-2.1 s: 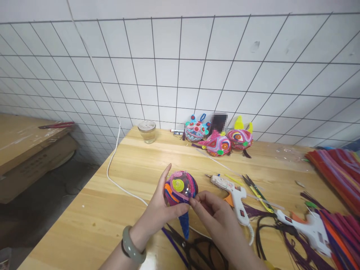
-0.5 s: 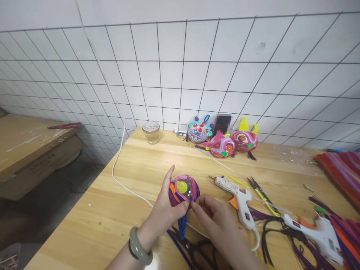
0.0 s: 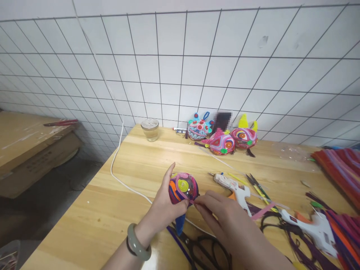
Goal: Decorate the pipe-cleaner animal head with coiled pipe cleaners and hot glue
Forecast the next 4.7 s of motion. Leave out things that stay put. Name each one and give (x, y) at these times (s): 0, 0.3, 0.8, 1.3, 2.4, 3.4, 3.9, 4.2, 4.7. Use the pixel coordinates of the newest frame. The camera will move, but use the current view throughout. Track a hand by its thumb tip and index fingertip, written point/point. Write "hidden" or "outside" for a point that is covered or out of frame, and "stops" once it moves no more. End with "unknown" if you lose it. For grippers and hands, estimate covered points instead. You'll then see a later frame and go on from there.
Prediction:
multicolored pipe-cleaner animal head with blue ears: (183, 191) (184, 191) (182, 189) (186, 195) (188, 204) (192, 214) (194, 230) (195, 235) (208, 244)
long pink pipe cleaner: (262, 211) (263, 207) (199, 214) (203, 206) (201, 201) (208, 219) (210, 226) (210, 234) (223, 237)
left hand: (194, 202)/(174, 165) (192, 206)/(176, 165) (187, 205)/(174, 164) (193, 212)/(178, 167) (194, 217)/(185, 174) (185, 236)/(192, 179) (184, 256)/(199, 194) (188, 269)/(202, 201) outside/(211, 209)
right hand: (199, 204)/(192, 209) (204, 208)/(196, 213) (222, 231)/(207, 232) (210, 203)/(209, 213) (202, 195)/(205, 200) (217, 214)/(213, 219) (213, 220)/(208, 227) (211, 226)/(207, 231) (226, 248)/(222, 240)

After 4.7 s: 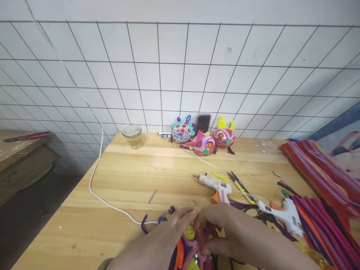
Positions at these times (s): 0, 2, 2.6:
multicolored pipe-cleaner animal head with blue ears: (190, 251) (155, 190) (154, 190)
long pink pipe cleaner: (202, 241) (179, 171) (181, 163)
left hand: outside/(193, 214) (161, 191)/(140, 169) (157, 192)/(140, 170)
right hand: (206, 253)/(201, 245) (282, 236)/(281, 225) (217, 200)/(230, 210)

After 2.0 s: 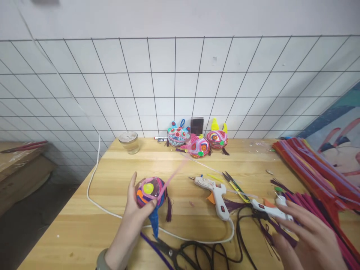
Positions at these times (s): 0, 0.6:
long pink pipe cleaner: (174, 174) (175, 166)
right hand: (269, 231)/(269, 221) (212, 200)/(225, 210)

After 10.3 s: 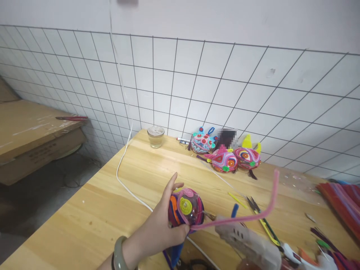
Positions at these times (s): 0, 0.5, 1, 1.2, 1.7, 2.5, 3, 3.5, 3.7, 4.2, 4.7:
multicolored pipe-cleaner animal head with blue ears: (186, 210) (182, 205) (186, 209) (187, 212) (188, 216) (189, 221) (189, 223) (188, 227) (188, 227) (189, 227) (195, 210)
long pink pipe cleaner: (247, 218) (235, 203) (240, 215) (245, 220) (248, 219) (238, 212) (236, 212) (232, 211) (220, 206) (219, 205) (235, 207)
left hand: (188, 229)/(174, 175) (191, 219)/(169, 174) (189, 228)/(174, 177) (188, 231)/(175, 179) (189, 235)/(179, 182) (191, 239)/(183, 185) (194, 244)/(184, 185) (187, 248)/(184, 185) (190, 249)/(182, 184) (186, 234)/(181, 182) (200, 236)/(185, 185)

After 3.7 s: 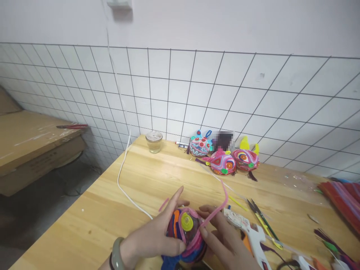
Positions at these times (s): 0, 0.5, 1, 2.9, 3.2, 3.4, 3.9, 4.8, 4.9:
multicolored pipe-cleaner animal head with blue ears: (186, 232) (188, 232) (193, 215) (191, 213) (198, 208) (212, 200) (230, 196) (201, 210) (196, 213)
long pink pipe cleaner: (218, 209) (217, 208) (232, 210) hidden (232, 217) hidden hidden (242, 235) (239, 241)
left hand: (188, 255)/(180, 189) (182, 239)/(179, 187) (197, 241)/(183, 190) (187, 234)/(186, 191) (185, 233)/(185, 192) (165, 208)/(168, 194) (170, 193)/(172, 194) (197, 238)/(185, 190) (200, 239)/(186, 190)
right hand: (201, 225)/(196, 213) (203, 220)/(197, 201) (211, 214)/(211, 191) unknown

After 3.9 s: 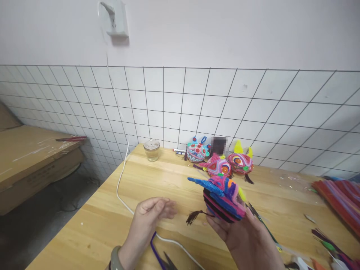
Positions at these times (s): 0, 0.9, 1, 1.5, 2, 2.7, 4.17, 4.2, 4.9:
multicolored pipe-cleaner animal head with blue ears: (223, 200) (198, 215) (193, 218) (186, 214) (180, 209) (188, 219) (194, 228) (194, 228) (194, 225)
long pink pipe cleaner: hidden (237, 237) (234, 243) (229, 250) (232, 264) (240, 238) (224, 219) stops
left hand: (167, 200)/(170, 201) (193, 242)/(182, 196) (196, 242)/(183, 196) (186, 225)/(178, 197) (175, 217)/(168, 196) (183, 225)/(182, 203) (184, 224)/(193, 211) stops
right hand: (246, 204)/(227, 191) (213, 228)/(217, 201) (210, 231)/(215, 202) (197, 235)/(204, 205) (203, 237)/(202, 243) (208, 225)/(206, 228) (212, 220)/(208, 228) (213, 220)/(208, 228) (211, 218)/(210, 222)

